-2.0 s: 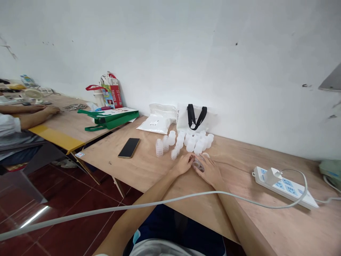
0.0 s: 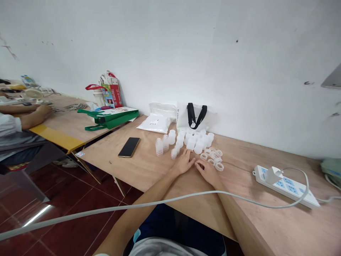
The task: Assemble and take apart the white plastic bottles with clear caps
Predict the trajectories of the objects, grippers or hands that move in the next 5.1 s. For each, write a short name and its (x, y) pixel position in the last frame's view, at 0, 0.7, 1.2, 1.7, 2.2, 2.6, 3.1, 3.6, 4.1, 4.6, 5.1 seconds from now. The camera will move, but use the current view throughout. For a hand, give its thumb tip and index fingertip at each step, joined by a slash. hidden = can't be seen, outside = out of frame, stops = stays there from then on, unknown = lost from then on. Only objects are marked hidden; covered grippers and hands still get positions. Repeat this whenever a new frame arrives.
translucent screw ring: (211, 162) hidden hidden hidden hidden hidden (197, 160) (197, 160) (199, 160) hidden hidden
translucent screw ring: (204, 156) (202, 157) (203, 158) (202, 160) (202, 160) (201, 160) (193, 164) stops
clear silicone nipple: hidden hidden hidden hidden (174, 151) (176, 152) (187, 164) (186, 165) stops
left hand: (194, 159)/(194, 154) (195, 161)/(195, 162) (196, 162)/(198, 162) (179, 151)/(177, 145) (176, 148)/(176, 149) (178, 150)/(180, 150) (188, 162)/(189, 156) (165, 147)/(158, 138) (175, 156)/(179, 152) (175, 156)/(177, 145) (181, 168)/(186, 167)
right hand: (196, 163)/(194, 166) (204, 160)/(202, 157) (204, 161)/(203, 160) (203, 163)/(203, 162) (203, 163)/(203, 162) (203, 163)/(203, 161) (193, 166)/(194, 167) (194, 166)/(193, 164) (196, 165)/(193, 161) stops

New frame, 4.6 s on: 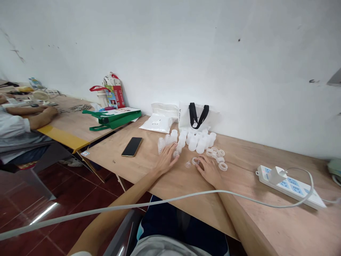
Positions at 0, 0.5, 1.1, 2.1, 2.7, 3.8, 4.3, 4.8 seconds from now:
clear dome cap: (161, 142) (161, 142) (161, 142) (161, 142) (161, 142) (209, 166) stops
clear dome cap: hidden hidden hidden hidden hidden (162, 144) (164, 144) (181, 149)
translucent screw ring: hidden hidden (192, 168) (181, 169) stops
translucent screw ring: (195, 161) (195, 161) (193, 163) (186, 162) stops
clear silicone nipple: (188, 164) (187, 166) hidden hidden (172, 165) (172, 168) stops
left hand: (178, 156)/(179, 145) (183, 167)/(188, 166) (193, 169)/(192, 167) (187, 173)/(190, 167) (178, 163)/(179, 158) (213, 174)/(210, 163) (168, 142)/(161, 138) (187, 152)/(184, 145)
right hand: (198, 164)/(195, 161) (198, 164)/(195, 161) (195, 169)/(197, 172) (193, 165)/(190, 159) (194, 164)/(191, 160) (218, 154)/(214, 152) (209, 155)/(205, 153) (214, 154)/(208, 153)

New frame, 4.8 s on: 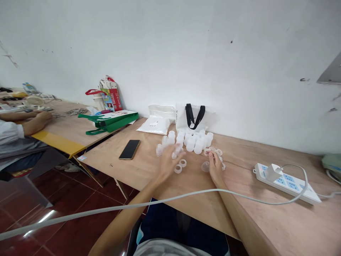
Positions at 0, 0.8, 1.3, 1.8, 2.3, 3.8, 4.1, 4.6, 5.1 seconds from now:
white plastic bottle: (190, 144) hidden hidden hidden (197, 170) stops
white plastic bottle: (199, 146) (199, 146) (201, 147) (199, 154) (198, 158) stops
clear dome cap: (178, 150) (207, 178) stops
left hand: (184, 153)/(181, 147) (198, 145)/(198, 137) (200, 146)/(201, 139) (200, 156)/(197, 154) (199, 171)/(197, 168) (178, 159)/(174, 150) (176, 155)/(173, 148) (178, 153)/(176, 149) (178, 150)/(176, 146)

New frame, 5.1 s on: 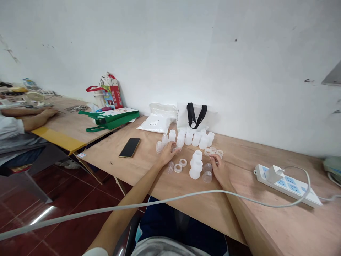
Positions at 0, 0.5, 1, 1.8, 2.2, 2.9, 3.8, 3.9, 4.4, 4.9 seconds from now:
translucent screw ring: (178, 168) (178, 168) (178, 168) (183, 167) (183, 168) (182, 168) (180, 182) (180, 182) (181, 177) (194, 172)
translucent screw ring: (183, 162) (183, 162) (183, 162) (185, 160) (184, 161) (184, 161) (183, 171) stops
clear silicone nipple: (170, 169) (170, 169) (170, 169) (170, 169) (170, 169) (171, 169) (171, 166) (170, 165) (176, 166) (181, 168)
left hand: (179, 149)/(176, 145) (176, 146)/(173, 156) (180, 164)/(180, 162) (184, 176)/(183, 166) (176, 175)/(170, 161) (174, 173)/(169, 170) (173, 169)/(169, 168) (173, 168)/(170, 167) (179, 169)/(177, 167) (188, 169)/(184, 163)
right hand: (212, 158)/(209, 158) (212, 162)/(207, 160) (211, 162)/(205, 161) (214, 159)/(210, 158) (192, 186)/(186, 184) (180, 185)/(177, 171) (181, 184)/(177, 171) (182, 184)/(178, 172) (181, 180)/(180, 183) (201, 171)/(196, 174)

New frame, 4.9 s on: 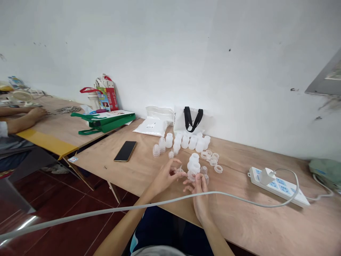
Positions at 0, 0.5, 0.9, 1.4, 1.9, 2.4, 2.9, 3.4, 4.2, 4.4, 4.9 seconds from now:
translucent screw ring: (192, 176) (193, 179) (186, 179) (184, 178) (183, 180) (181, 182) (181, 183) (183, 181) (183, 182) stops
clear silicone nipple: (179, 171) (184, 174) (184, 178) (183, 178) (182, 180) (180, 185) (180, 185) (182, 182) (182, 183) (183, 183) (182, 186)
left hand: (186, 172)/(181, 166) (190, 180)/(188, 178) (186, 178)/(189, 180) (185, 177)/(183, 172) (184, 177)/(181, 180) (182, 179)/(177, 184) (181, 183)/(177, 184) (183, 183)/(179, 184) (183, 180)/(180, 181) (182, 182)/(178, 183) (182, 182)/(178, 186)
right hand: (198, 175)/(194, 177) (190, 177)/(189, 177) (190, 176)/(186, 179) (188, 179)/(181, 176) (185, 181)/(184, 176) (182, 183)/(179, 175) (182, 183)/(180, 178) (181, 182)/(181, 177) (183, 181)/(181, 178) (182, 182)/(181, 180) (182, 182)/(184, 187)

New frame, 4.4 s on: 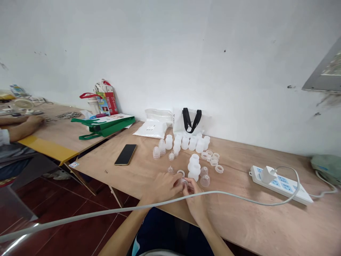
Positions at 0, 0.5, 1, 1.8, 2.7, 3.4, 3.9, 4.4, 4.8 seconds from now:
translucent screw ring: (183, 183) (182, 186) (179, 186) (179, 188) (182, 186) (180, 188) (181, 185) (180, 184) (168, 175)
clear silicone nipple: (183, 184) (182, 187) (178, 188) (178, 189) (182, 187) (180, 188) (181, 186) (180, 184) (168, 175)
left hand: (182, 183)/(178, 185) (182, 184)/(178, 187) (180, 186)/(174, 189) (176, 187)/(171, 190) (181, 185)/(178, 187) (181, 184)/(177, 186) unknown
right hand: (182, 184)/(181, 182) (182, 184)/(184, 189) (181, 186)/(179, 189) (180, 186)/(177, 186) (182, 184)/(183, 187) (181, 184)/(180, 187) (181, 184)/(181, 182) (182, 185)/(181, 183) (180, 189)/(176, 179)

